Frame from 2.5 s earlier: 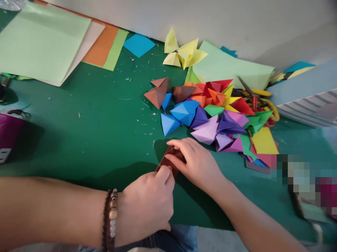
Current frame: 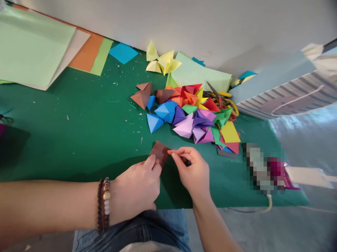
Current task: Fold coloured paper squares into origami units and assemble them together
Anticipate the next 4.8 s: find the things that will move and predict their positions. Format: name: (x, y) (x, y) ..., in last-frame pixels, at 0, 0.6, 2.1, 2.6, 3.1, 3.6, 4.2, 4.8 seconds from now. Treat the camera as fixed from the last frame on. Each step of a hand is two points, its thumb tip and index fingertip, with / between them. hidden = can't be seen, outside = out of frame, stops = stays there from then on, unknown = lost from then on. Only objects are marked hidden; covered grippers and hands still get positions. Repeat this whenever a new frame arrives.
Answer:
brown paper square: (159, 155) (159, 154) (160, 157) (174, 134) (174, 136) (173, 127) (172, 137) (186, 138)
left hand: (154, 207)/(153, 179) (155, 207)/(154, 176) (165, 193)/(158, 176) (176, 119)/(182, 141) (187, 149)/(175, 133) (168, 132)/(168, 124) (171, 131)/(165, 122) (188, 154)/(184, 131)
right hand: (175, 154)/(176, 155) (169, 157)/(167, 157) (167, 151)/(170, 148) (189, 128)/(185, 116) (189, 144)/(177, 142) (193, 140)/(185, 142) (191, 138)/(182, 134) (206, 135)/(195, 137)

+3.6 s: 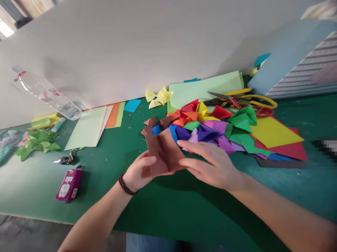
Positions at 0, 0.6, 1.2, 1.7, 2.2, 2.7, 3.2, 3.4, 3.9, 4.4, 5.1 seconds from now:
brown paper square: (164, 153) (167, 161) (169, 161) (170, 166) (177, 179) (180, 188) stops
left hand: (157, 158)/(164, 150) (161, 157)/(161, 149) (169, 173)/(174, 154) (176, 170)/(172, 157) (176, 174)/(173, 172) (175, 197)/(170, 198) (176, 214)/(181, 207) (178, 220)/(183, 208) (177, 218)/(182, 203) (176, 218)/(182, 201) (177, 216)/(182, 200)
right hand: (186, 160)/(177, 163) (188, 158)/(171, 157) (181, 156)/(181, 158) (174, 157)/(175, 157) (179, 164)/(175, 156) (179, 175)/(177, 170) (175, 173)/(176, 173) stops

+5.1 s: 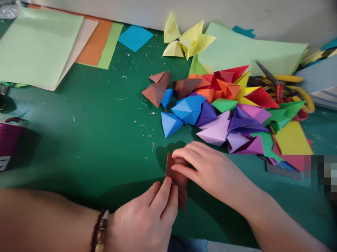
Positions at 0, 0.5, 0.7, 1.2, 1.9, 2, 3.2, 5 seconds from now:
brown paper square: (178, 179) (178, 180) (178, 180) (177, 180) (178, 185) (177, 187) (179, 182) (179, 183)
left hand: (172, 219)/(176, 194) (172, 218)/(178, 192) (172, 219)/(178, 196) (172, 219)/(178, 192) (164, 193)/(174, 187) (161, 190)/(172, 186) (163, 196)/(168, 196) unknown
right hand: (175, 163)/(175, 161) (175, 163)/(175, 160) (176, 163)/(175, 160) (175, 163)/(175, 159) (176, 164)/(174, 160) (176, 165)/(174, 160) (184, 200)/(186, 179) (190, 200)/(189, 180)

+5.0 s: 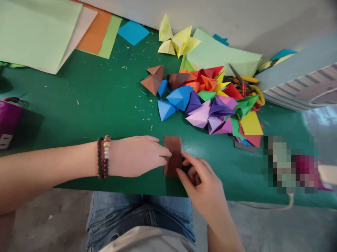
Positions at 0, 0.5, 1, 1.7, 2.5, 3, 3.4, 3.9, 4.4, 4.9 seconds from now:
right hand: (181, 168)/(180, 154) (181, 169)/(180, 154) (183, 169)/(182, 155) (186, 159)/(185, 154) (187, 140)/(186, 138) (186, 135)/(181, 130) (180, 136)/(177, 136) (181, 146)/(177, 145) (183, 165)/(177, 165) (184, 174)/(179, 175)

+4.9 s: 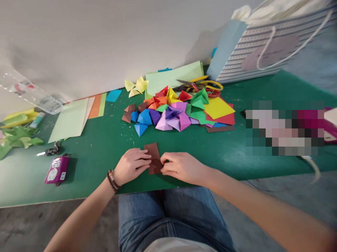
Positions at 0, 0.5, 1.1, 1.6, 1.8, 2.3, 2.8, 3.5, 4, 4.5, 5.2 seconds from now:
brown paper square: (153, 159) (155, 159) (154, 158) (152, 158) (148, 147) (148, 142) (147, 132) (141, 136) (145, 136) (148, 147) (149, 151)
left hand: (149, 165)/(152, 162) (149, 166)/(152, 163) (149, 165)/(153, 163) (147, 163)/(149, 158) (148, 144)/(143, 131) (151, 135)/(148, 146) (144, 131)/(147, 137) (139, 130)/(137, 116) (137, 133)/(140, 120) (141, 142)/(141, 124) (150, 173)/(152, 168)
right hand: (163, 170)/(163, 173) (155, 144)/(156, 146) (162, 169)/(161, 168) (152, 147)/(153, 143) (152, 137)/(151, 129) (152, 126)/(159, 133) (156, 123)/(156, 125) (150, 153)/(149, 135) (165, 136)/(151, 137) (160, 151)/(155, 154) (156, 155)/(160, 157)

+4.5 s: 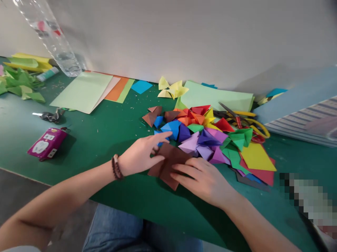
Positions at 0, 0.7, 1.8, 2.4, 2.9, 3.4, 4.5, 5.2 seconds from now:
brown paper square: (170, 165) (163, 167) (162, 166) (163, 164) (164, 163) (167, 164) (160, 167) (159, 166)
left hand: (164, 157)/(174, 135) (158, 197)/(160, 189) (159, 197)/(163, 186) (161, 194)/(163, 183) (158, 188)/(162, 180) (158, 184)/(162, 174) (151, 216)/(164, 186) (153, 224)/(163, 185)
right hand: (181, 176)/(172, 176) (173, 178)/(175, 181) (168, 170)/(175, 175) (169, 169)/(174, 175) (171, 172)/(173, 175) (170, 179)/(175, 188) (168, 171)/(172, 172) (176, 169)/(174, 167)

